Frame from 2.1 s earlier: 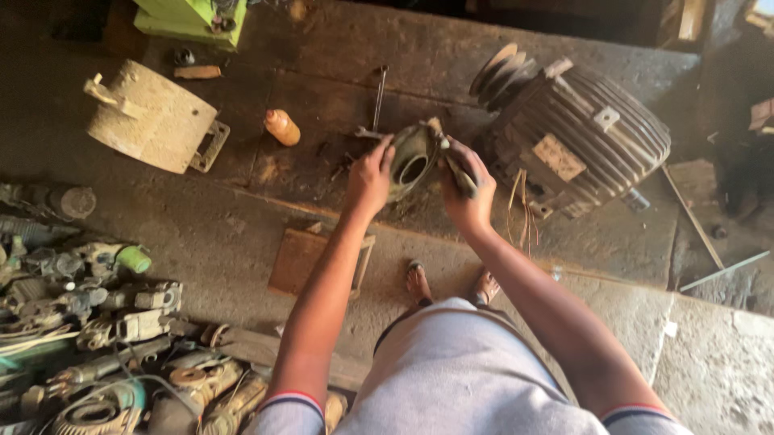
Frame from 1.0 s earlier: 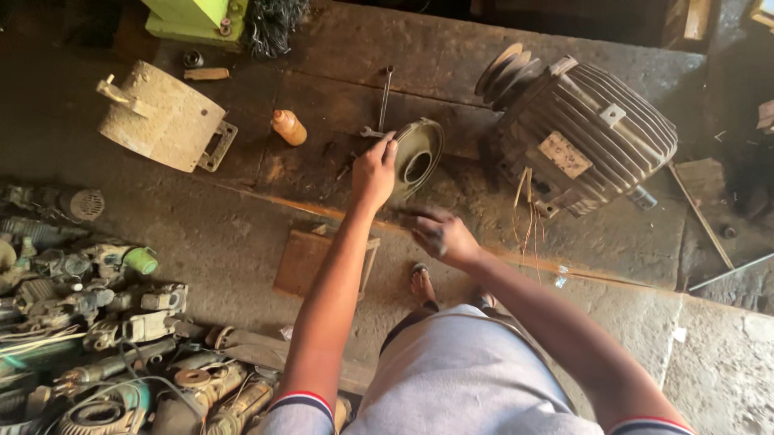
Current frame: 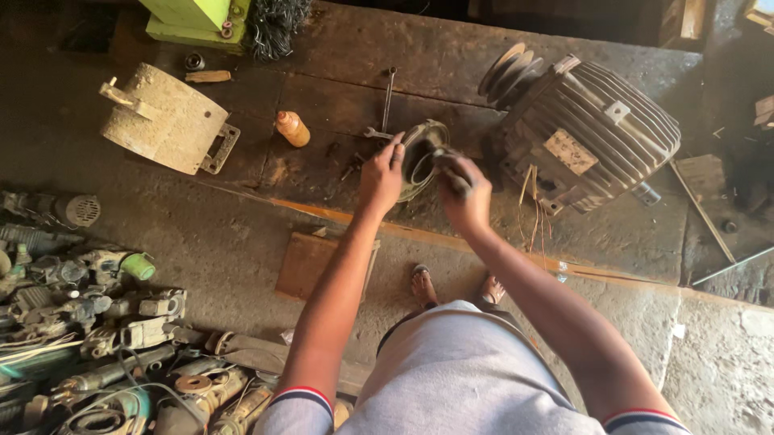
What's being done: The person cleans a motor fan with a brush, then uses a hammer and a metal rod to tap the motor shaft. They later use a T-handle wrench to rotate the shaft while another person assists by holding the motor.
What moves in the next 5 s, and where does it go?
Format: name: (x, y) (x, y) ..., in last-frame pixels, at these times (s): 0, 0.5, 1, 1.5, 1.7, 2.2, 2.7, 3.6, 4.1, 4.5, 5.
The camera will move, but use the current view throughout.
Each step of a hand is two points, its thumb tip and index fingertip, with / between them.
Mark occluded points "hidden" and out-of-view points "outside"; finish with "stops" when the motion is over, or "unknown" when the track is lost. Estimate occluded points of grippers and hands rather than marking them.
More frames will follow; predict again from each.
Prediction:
round metal motor end cover: (420, 160) (422, 167) (429, 165) (429, 161) (428, 157) (423, 158) (439, 146) (422, 184) stops
dark-handled paintbrush: (444, 163) (465, 149) (421, 211) (455, 196) (457, 197) (492, 210) (490, 218) (467, 190) (455, 201) (437, 223) (476, 203)
left hand: (401, 147)/(402, 135) (401, 148)/(402, 137) (411, 154)/(413, 140) (413, 150)/(414, 137) (413, 149)/(415, 136) (422, 172)/(429, 161) (429, 148)/(433, 143) (409, 162)/(402, 152) stops
right hand: (443, 179)/(442, 165) (462, 159)/(455, 150) (420, 219)/(422, 208) (451, 208)/(449, 196) (458, 208)/(451, 197) (483, 217)/(482, 203) (486, 229)/(484, 212) (466, 202)/(464, 188) (459, 216)/(458, 205) (442, 234)/(440, 223) (472, 203)/(471, 199)

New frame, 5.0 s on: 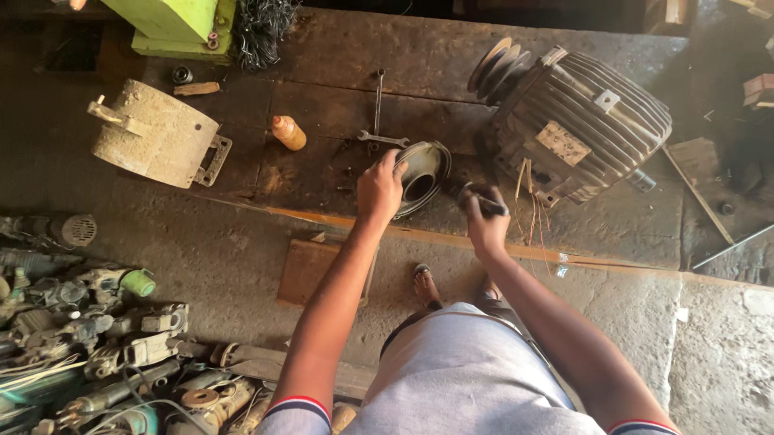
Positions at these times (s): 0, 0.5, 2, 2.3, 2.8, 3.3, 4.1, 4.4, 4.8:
dark-handled paintbrush: (472, 197) (436, 217) (435, 224) (467, 210) (442, 209) (461, 186) (462, 154) (468, 167) (477, 197)
left hand: (406, 161)/(398, 150) (408, 158)/(401, 140) (411, 146)/(412, 137) (413, 144)/(414, 136) (406, 141)/(415, 133) (403, 142)/(412, 134) (396, 142)/(407, 135) (418, 152)/(424, 149) (426, 155)/(427, 154)
right hand: (468, 197)/(467, 193) (446, 226)/(442, 217) (452, 234)/(445, 221) (456, 217)/(455, 199) (447, 219)/(441, 208) (446, 201)/(448, 198) (460, 183)/(453, 170) (469, 186)/(468, 169) (470, 212)/(468, 204)

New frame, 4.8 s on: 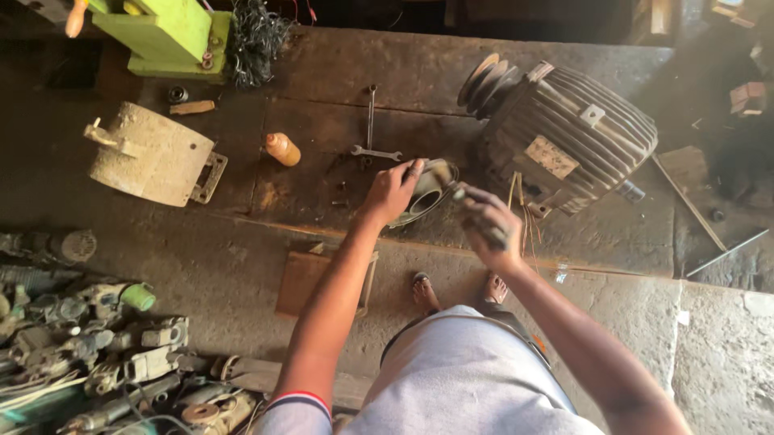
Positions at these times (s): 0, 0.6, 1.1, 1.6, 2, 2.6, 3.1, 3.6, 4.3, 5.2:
round metal motor end cover: (424, 192) (423, 196) (423, 179) (402, 199) (401, 202) (404, 199) (411, 182) (403, 182) (408, 211) (443, 228)
dark-handled paintbrush: (469, 205) (452, 218) (510, 207) (448, 194) (423, 194) (491, 194) (475, 197) (442, 223) (460, 147) (460, 147)
left hand: (418, 165)/(419, 164) (415, 167)/(408, 157) (406, 181)/(415, 166) (398, 232)/(401, 222) (396, 231)/(391, 219) (392, 227)/(397, 214) (396, 164)/(390, 152) (384, 168)/(379, 156) (404, 237)/(416, 232) (428, 280)/(403, 254)
right hand: (463, 220)/(460, 213) (455, 231)/(447, 217) (511, 215)/(507, 203) (453, 206)/(452, 193) (424, 199)/(421, 183) (482, 201)/(483, 188) (469, 211)/(471, 198) (447, 233)/(441, 223) (460, 188)/(422, 201) (491, 221)/(474, 183)

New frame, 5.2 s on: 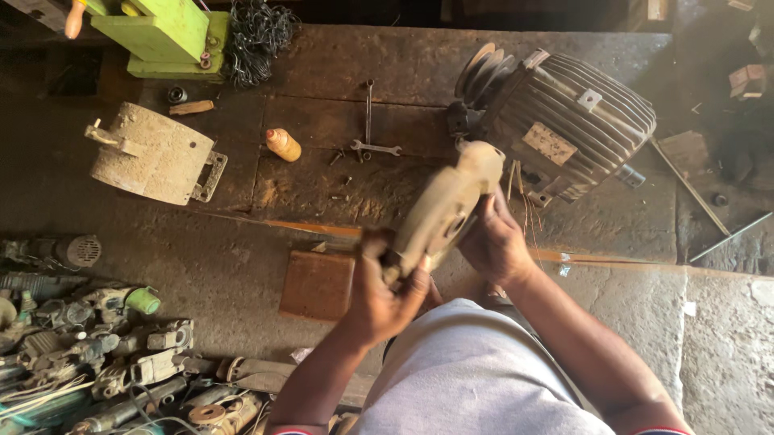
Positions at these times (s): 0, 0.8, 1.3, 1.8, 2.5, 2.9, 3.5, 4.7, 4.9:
round metal motor end cover: (443, 214) (440, 214) (574, 230) (633, 222) (598, 177) (597, 174) (608, 173) (600, 173) (596, 174)
left hand: (428, 265)/(403, 240) (398, 245)/(391, 230) (587, 298)/(583, 253) (646, 205)/(633, 178) (589, 208)/(567, 183) (608, 186)/(623, 162) (616, 187)/(594, 172) (622, 169)/(628, 117) (623, 167)/(629, 112)
right hand: (490, 206)/(473, 170) (465, 239)/(461, 185) (526, 272)/(524, 235) (635, 241)/(630, 204) (584, 214)/(614, 163) (578, 216)/(601, 167) (571, 211)/(630, 152) (559, 214)/(631, 148) (559, 214)/(630, 149)

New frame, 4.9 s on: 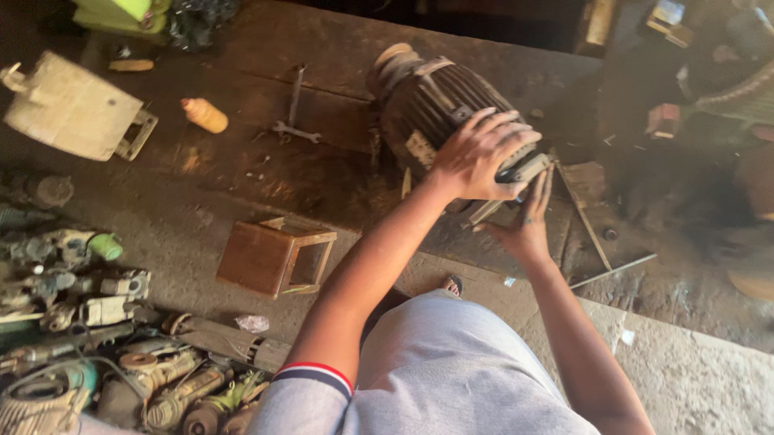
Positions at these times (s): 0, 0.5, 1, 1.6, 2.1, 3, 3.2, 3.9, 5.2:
round metal motor end cover: (509, 190) (509, 174) stops
small dark bolt: hidden hidden hidden hidden hidden hidden hidden (249, 136) (525, 192)
left hand: (523, 185)/(535, 128) (396, 226)/(393, 207) (388, 228)/(389, 215) (498, 172)/(504, 128) (494, 178)/(499, 133) (491, 184)/(501, 144) (427, 174)/(424, 146) (255, 143)/(250, 132) (504, 174)/(523, 144)
right hand: (477, 225)/(548, 167) (497, 244)/(550, 199) (497, 240)/(540, 197) (521, 254)/(547, 222) (523, 226)/(518, 207) (508, 202)/(512, 190) (524, 228)/(518, 214) (533, 272)/(527, 262) (525, 197)/(532, 197)

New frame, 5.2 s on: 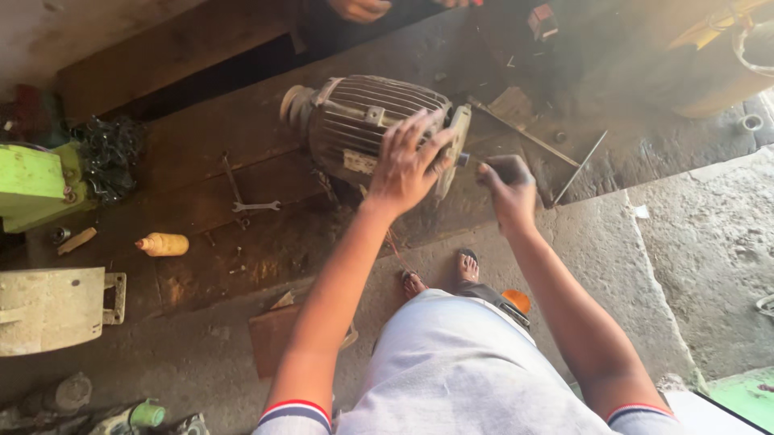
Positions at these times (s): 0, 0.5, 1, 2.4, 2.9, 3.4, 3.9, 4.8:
small dark bolt: (479, 162) (461, 160) (461, 159) (457, 160) hidden hidden hidden hidden
left hand: (451, 159)/(451, 127) (462, 137)/(465, 112) (463, 137)/(465, 114) (460, 135)/(462, 113) (459, 137)/(461, 114) (459, 138)/(461, 116) (460, 137)/(462, 113) (241, 247)/(236, 242)
right hand: (482, 166)/(487, 163) (459, 162)/(463, 163) (463, 167)/(465, 158) (461, 161)/(461, 165) (455, 157)/(455, 160) (457, 151)/(454, 164) (463, 157)/(460, 160) (528, 202)/(525, 210)

